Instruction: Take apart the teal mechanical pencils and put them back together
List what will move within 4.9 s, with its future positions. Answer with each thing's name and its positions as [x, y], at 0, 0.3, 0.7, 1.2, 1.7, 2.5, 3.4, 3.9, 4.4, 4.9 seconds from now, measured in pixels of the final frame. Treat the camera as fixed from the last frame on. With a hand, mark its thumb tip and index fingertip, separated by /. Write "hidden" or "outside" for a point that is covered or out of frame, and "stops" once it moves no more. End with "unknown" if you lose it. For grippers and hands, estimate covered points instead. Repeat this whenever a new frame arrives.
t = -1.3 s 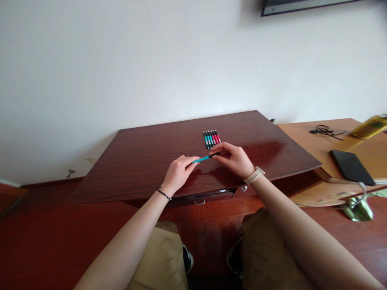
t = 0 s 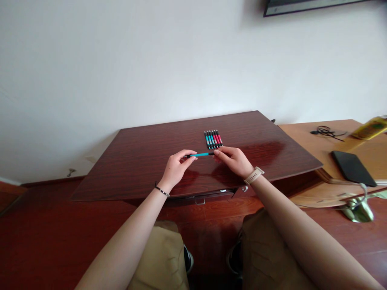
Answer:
left hand: [195, 157]/[197, 155] [192, 154]/[193, 153] [188, 152]/[189, 159] [188, 154]/[186, 160] [187, 154]/[187, 161] [193, 159]/[191, 160] [190, 156]/[189, 159] [189, 153]/[190, 161] [190, 154]/[189, 160] [190, 154]/[189, 157]

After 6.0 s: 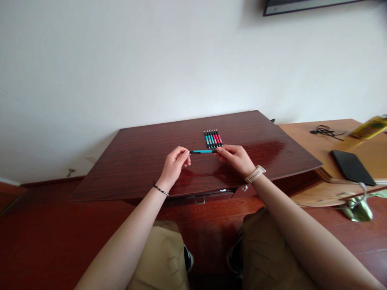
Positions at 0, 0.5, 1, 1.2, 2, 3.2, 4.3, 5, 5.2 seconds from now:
teal mechanical pencil: [204, 151] [204, 151] [203, 152] [203, 153] [189, 148] [195, 149] [199, 151] stops
left hand: [190, 152]/[189, 158] [192, 153]/[191, 154] [191, 154]/[190, 154] [194, 156]/[194, 153] [181, 153]/[179, 151] [185, 153]/[183, 153] [189, 154]/[188, 154] stops
right hand: [218, 149]/[218, 158] [216, 153]/[216, 154] [215, 154]/[217, 156] [215, 155]/[214, 152] [236, 148]/[237, 142] [222, 145]/[223, 146] [214, 150]/[215, 149] [215, 147]/[217, 153] [216, 146]/[216, 151]

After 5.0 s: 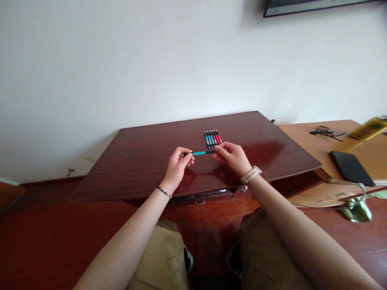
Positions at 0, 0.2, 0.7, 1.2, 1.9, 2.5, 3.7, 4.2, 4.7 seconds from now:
left hand: [192, 155]/[190, 154] [192, 155]/[190, 154] [191, 154]/[189, 153] [192, 154]/[190, 154] [191, 154]/[190, 153] [194, 156]/[191, 154] [191, 153]/[192, 156] [194, 157]/[194, 155] [196, 160]/[198, 157]
right hand: [215, 147]/[217, 153] [215, 146]/[216, 152] [215, 150]/[216, 151] [217, 145]/[215, 153] [213, 151]/[216, 152] [216, 147]/[221, 158] [217, 145]/[223, 157] stops

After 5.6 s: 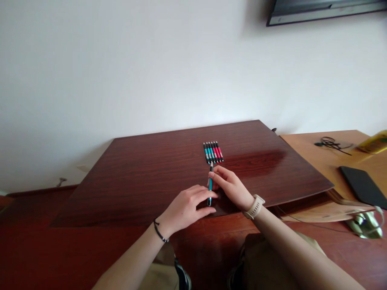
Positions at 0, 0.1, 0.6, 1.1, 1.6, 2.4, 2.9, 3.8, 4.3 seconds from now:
teal mechanical pencil: [210, 184] [210, 184] [211, 181] [211, 173] [207, 161] [202, 155] [200, 151] [199, 150] [195, 149]
left hand: [215, 211]/[218, 200] [216, 210]/[217, 203] [215, 206]/[219, 201] [211, 193]/[214, 179] [207, 182]/[209, 166] [206, 168]/[206, 151] [206, 163]/[204, 150] [198, 157]/[195, 160] [191, 155]/[190, 153]
right hand: [209, 173]/[214, 181] [209, 173]/[213, 181] [210, 173]/[211, 178] [211, 165]/[210, 165] [207, 172]/[204, 165] [216, 162]/[213, 158] stops

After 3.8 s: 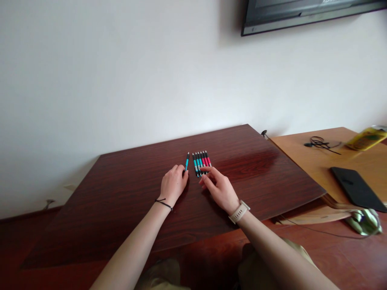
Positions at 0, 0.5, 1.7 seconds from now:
left hand: [186, 171]/[184, 174] [179, 169]/[179, 167] [191, 167]/[190, 172]

